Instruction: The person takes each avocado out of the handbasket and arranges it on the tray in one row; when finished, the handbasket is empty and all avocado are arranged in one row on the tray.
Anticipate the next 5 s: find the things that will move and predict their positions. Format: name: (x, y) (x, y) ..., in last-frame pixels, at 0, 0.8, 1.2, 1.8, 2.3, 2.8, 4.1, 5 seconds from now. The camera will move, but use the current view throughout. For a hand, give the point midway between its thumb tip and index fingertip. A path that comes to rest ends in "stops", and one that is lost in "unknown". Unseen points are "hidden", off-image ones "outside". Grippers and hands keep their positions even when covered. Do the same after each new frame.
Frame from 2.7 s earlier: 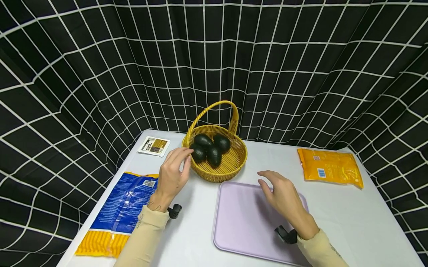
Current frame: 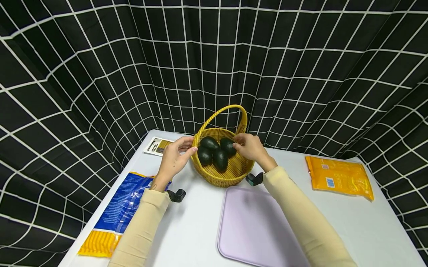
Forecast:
right hand: (238, 141) (234, 141) (232, 140) (231, 141) (228, 142) (226, 143) (227, 142) (231, 138)

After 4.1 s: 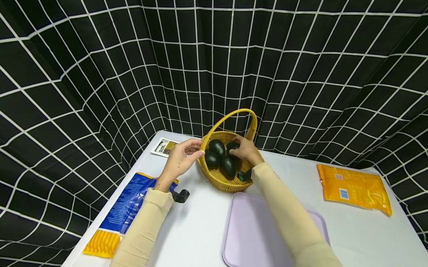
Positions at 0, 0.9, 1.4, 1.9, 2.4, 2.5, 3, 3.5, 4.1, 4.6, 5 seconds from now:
dark green avocado: (235, 149) (238, 147) (240, 147) (243, 150) (246, 156) (248, 159) (251, 169) (252, 180) (252, 196) (250, 207) (248, 209)
right hand: (236, 145) (240, 142) (242, 143) (245, 146) (249, 153) (250, 155) (253, 166) (255, 177) (255, 193) (252, 204) (249, 206)

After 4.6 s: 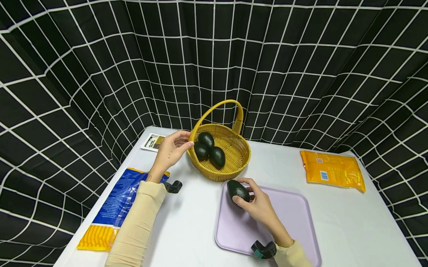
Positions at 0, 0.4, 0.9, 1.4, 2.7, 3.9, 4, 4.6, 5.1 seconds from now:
dark green avocado: (238, 193) (237, 195) (235, 198) (233, 202) (228, 205) stops
right hand: (240, 190) (238, 192) (235, 195) (234, 197) (232, 201) (235, 199) (236, 199) (243, 185) (238, 166)

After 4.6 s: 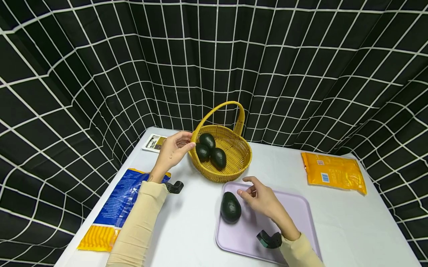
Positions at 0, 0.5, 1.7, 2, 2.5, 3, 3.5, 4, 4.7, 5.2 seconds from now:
right hand: (244, 186) (239, 168) (217, 155) (216, 157) (213, 155) (213, 155) (216, 153) (221, 152) (222, 146) (224, 143)

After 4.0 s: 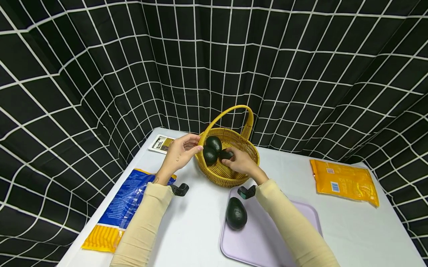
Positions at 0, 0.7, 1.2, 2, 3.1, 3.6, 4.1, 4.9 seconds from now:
right hand: (229, 156) (229, 150) (232, 147) (232, 151) (230, 155) (229, 155) (230, 152) (231, 151)

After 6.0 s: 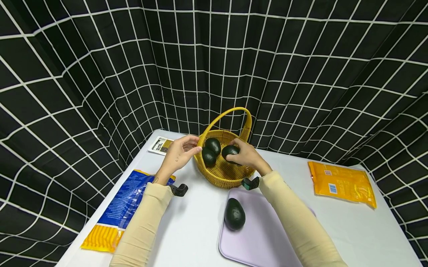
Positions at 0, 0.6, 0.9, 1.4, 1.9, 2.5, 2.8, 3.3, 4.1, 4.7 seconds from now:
dark green avocado: (231, 154) (232, 154) (233, 154) (236, 156) (240, 160) (242, 167) (244, 173) (248, 182) (253, 195) (256, 208)
right hand: (232, 152) (234, 151) (233, 152) (236, 155) (238, 160) (243, 167) (244, 173) (248, 183) (257, 193) (259, 206)

